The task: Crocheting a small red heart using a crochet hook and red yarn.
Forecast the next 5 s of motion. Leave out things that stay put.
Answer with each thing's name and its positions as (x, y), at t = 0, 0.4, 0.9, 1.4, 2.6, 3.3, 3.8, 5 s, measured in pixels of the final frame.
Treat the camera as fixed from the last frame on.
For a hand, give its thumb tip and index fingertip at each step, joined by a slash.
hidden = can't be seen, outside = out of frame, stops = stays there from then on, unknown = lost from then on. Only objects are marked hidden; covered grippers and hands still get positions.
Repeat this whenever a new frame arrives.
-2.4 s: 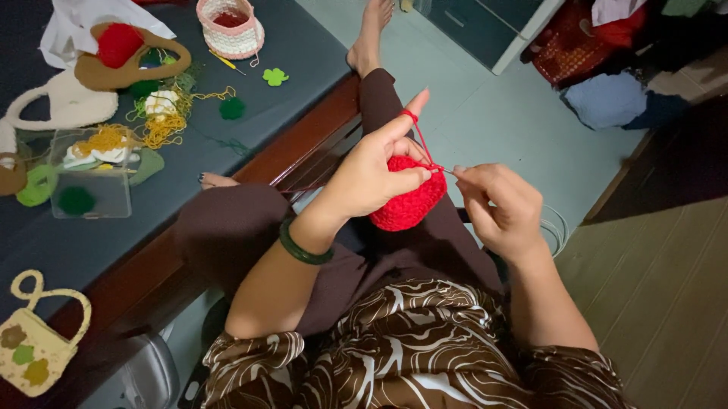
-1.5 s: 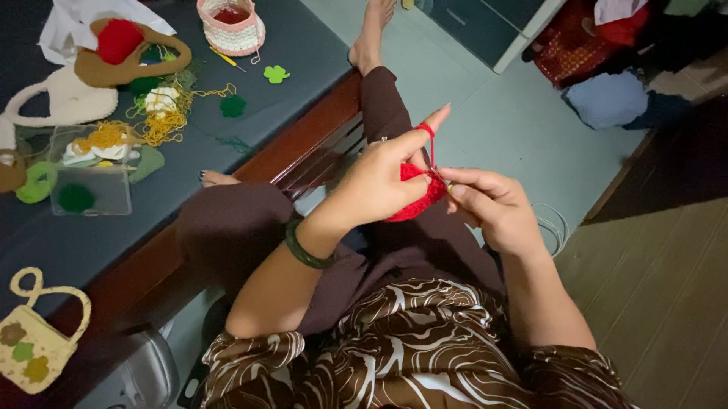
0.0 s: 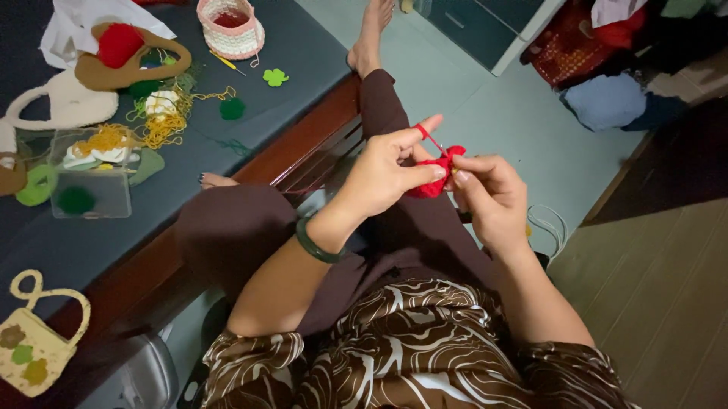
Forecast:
red crochet piece with its yarn: (433, 177) (420, 171) (429, 194) (430, 182) (417, 195) (410, 196) (421, 197) (420, 176)
yellow-handled crochet hook: (455, 170) (449, 180) (454, 185) (465, 187) (462, 170) (460, 176) (456, 184) (445, 178)
left hand: (442, 174)/(444, 122) (425, 180)/(424, 180) (438, 185)/(445, 170) (447, 205)/(448, 142) (436, 172)/(437, 115) (426, 167)/(437, 125) (425, 180)/(446, 148) (432, 184)/(428, 185)
right hand: (461, 175)/(456, 162) (474, 187)/(449, 176) (461, 191)/(444, 171) (472, 192)/(457, 173) (464, 173)/(460, 169) (465, 179)/(457, 173) (462, 191)/(449, 167) (476, 187)/(451, 181)

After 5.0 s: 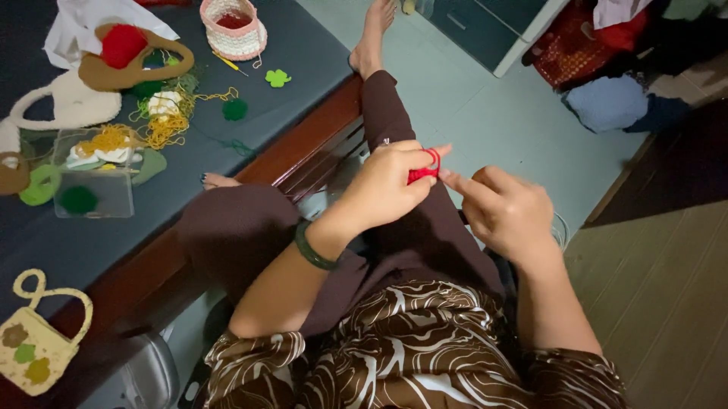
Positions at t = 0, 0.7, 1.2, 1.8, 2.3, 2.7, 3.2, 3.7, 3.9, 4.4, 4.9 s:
red crochet piece with its yarn: (421, 175) (421, 168) (433, 189) (431, 176) (435, 182) (424, 194) (417, 197) (412, 199) (413, 197) (426, 196) (428, 191)
yellow-handled crochet hook: (446, 177) (449, 168) (455, 183) (463, 180) (459, 175) (469, 173) (465, 173) (462, 178) (463, 177) (459, 183) (463, 183)
left hand: (433, 183)/(428, 185) (431, 175)/(436, 170) (434, 185)/(420, 187) (451, 186)/(451, 158) (452, 170)/(461, 143) (437, 173)/(442, 131) (432, 172)/(440, 133) (420, 177)/(438, 145) (423, 175)/(443, 151) (430, 177)/(449, 147) (443, 178)/(447, 157)
right hand: (477, 186)/(451, 181) (472, 176)/(452, 164) (471, 190)/(444, 170) (468, 186)/(452, 163) (465, 175)/(463, 155) (467, 177)/(471, 164) (470, 174)/(462, 170) (472, 181)/(461, 177) (471, 179)/(460, 176) (465, 187)/(452, 165) (470, 188)/(458, 167)

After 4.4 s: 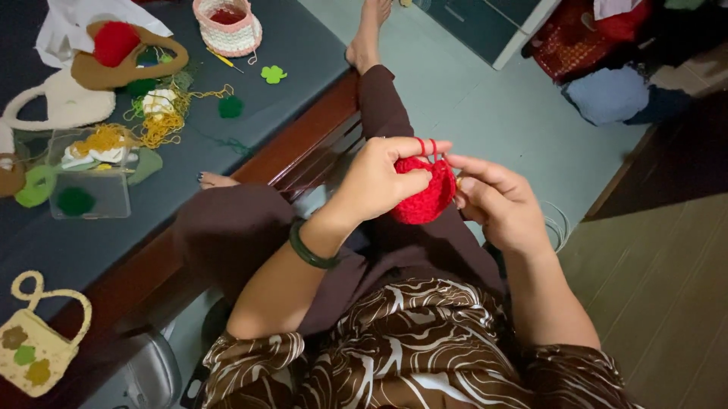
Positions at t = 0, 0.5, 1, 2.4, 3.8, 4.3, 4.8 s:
red crochet piece with its yarn: (424, 193) (427, 188) (430, 184) (406, 205) (390, 217) (399, 214) (432, 171)
left hand: (428, 174)/(447, 143) (442, 175)/(446, 153) (447, 183)/(445, 157) (430, 184)/(441, 155) (421, 182)/(429, 179) (423, 181)/(426, 181) (442, 175)/(458, 154)
right hand: (464, 183)/(451, 161) (469, 185)/(457, 163) (466, 185)/(454, 167) (470, 178)/(457, 178) (468, 184)/(448, 178) (459, 195)/(441, 171) (457, 182)/(451, 160)

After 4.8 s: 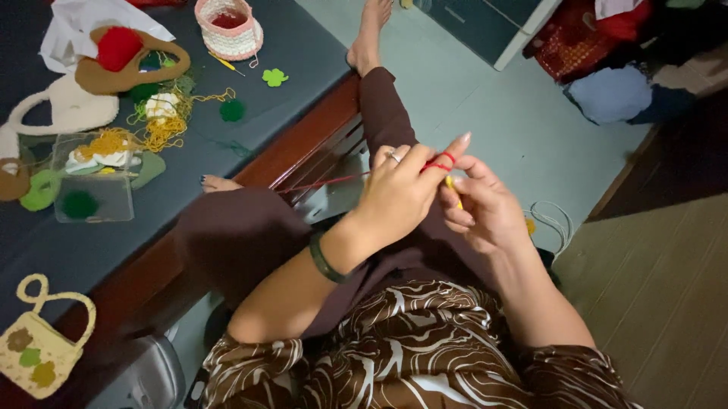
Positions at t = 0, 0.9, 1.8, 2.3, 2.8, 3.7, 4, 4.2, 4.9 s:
red crochet piece with its yarn: (432, 170) (411, 199) (400, 209) (425, 179) (429, 195) (422, 197) (420, 200) (415, 204) (408, 210)
yellow-handled crochet hook: (453, 191) (456, 167) (450, 185) (467, 181) (460, 183) (462, 175) (457, 172) (452, 172) (443, 177)
left hand: (443, 175)/(458, 154) (427, 170)/(433, 169) (416, 174)/(452, 149) (435, 172)/(440, 159) (442, 174)/(450, 115) (434, 169)/(431, 106) (432, 168)/(432, 105) (427, 166)/(431, 103) (414, 167)/(430, 110)
right hand: (458, 182)/(451, 160) (465, 175)/(454, 166) (456, 187)/(445, 174) (473, 186)/(462, 162) (465, 187)/(454, 166) (462, 180)/(462, 163) (463, 178)/(455, 164) (462, 181)/(452, 167) (450, 188)/(443, 179)

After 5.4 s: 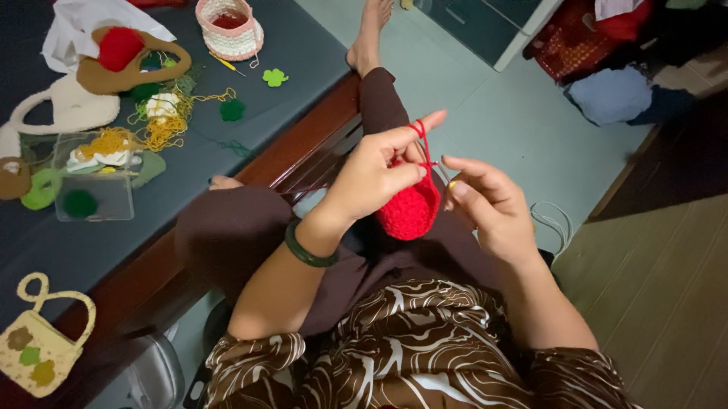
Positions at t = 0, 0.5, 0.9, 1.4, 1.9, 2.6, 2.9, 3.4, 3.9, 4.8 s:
red crochet piece with its yarn: (408, 204) (408, 211) (426, 170) (427, 176) (417, 167) (426, 174) (418, 165) (423, 174) (430, 178) (410, 198)
yellow-handled crochet hook: (450, 184) (450, 190) (459, 194) (472, 172) (444, 171) (454, 167) (446, 169) (456, 180) (448, 182) (453, 169)
left hand: (424, 172)/(441, 113) (431, 189)/(454, 117) (431, 186)/(440, 144) (427, 176)/(441, 124) (422, 176)/(438, 143) (435, 169)/(432, 112) (432, 177)/(433, 159) (435, 186)/(441, 159) (445, 188)/(451, 168) (425, 176)/(435, 126)
right hand: (458, 188)/(447, 164) (458, 195)/(444, 166) (461, 180)/(450, 148) (477, 175)/(472, 154) (470, 181)/(449, 172) (459, 171)/(453, 156) (475, 179)/(447, 165) (463, 183)/(449, 166) (456, 186)/(447, 171) (457, 175)/(451, 167)

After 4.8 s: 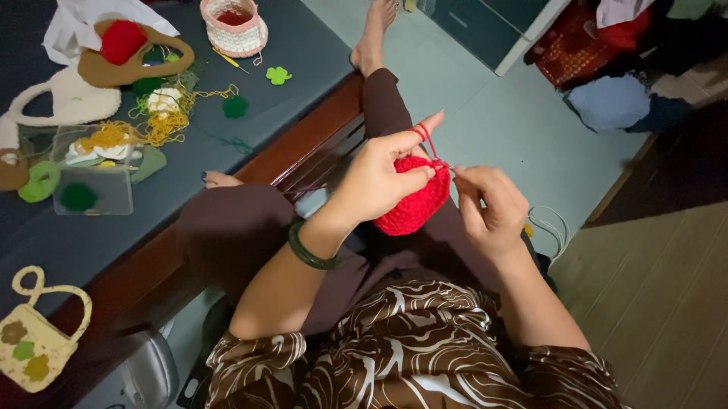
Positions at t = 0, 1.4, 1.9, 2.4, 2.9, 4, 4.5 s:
red crochet piece with its yarn: (414, 199) (438, 177) (420, 194) (432, 175) (436, 180) (431, 191) (427, 192)
yellow-handled crochet hook: (457, 172) (451, 190) (446, 186) (450, 168) (458, 170) (466, 189) (458, 174)
left hand: (429, 178)/(440, 128) (433, 177)/(455, 157) (424, 184)/(434, 188) (438, 182)/(438, 176) (443, 184)/(451, 150) (451, 203)/(455, 150) (444, 175)/(452, 152)
right hand: (461, 177)/(455, 170) (454, 182)/(445, 158) (478, 192)/(451, 182) (472, 184)/(449, 171) (464, 177)/(454, 162) (472, 196)/(455, 174) (462, 177)/(463, 159)

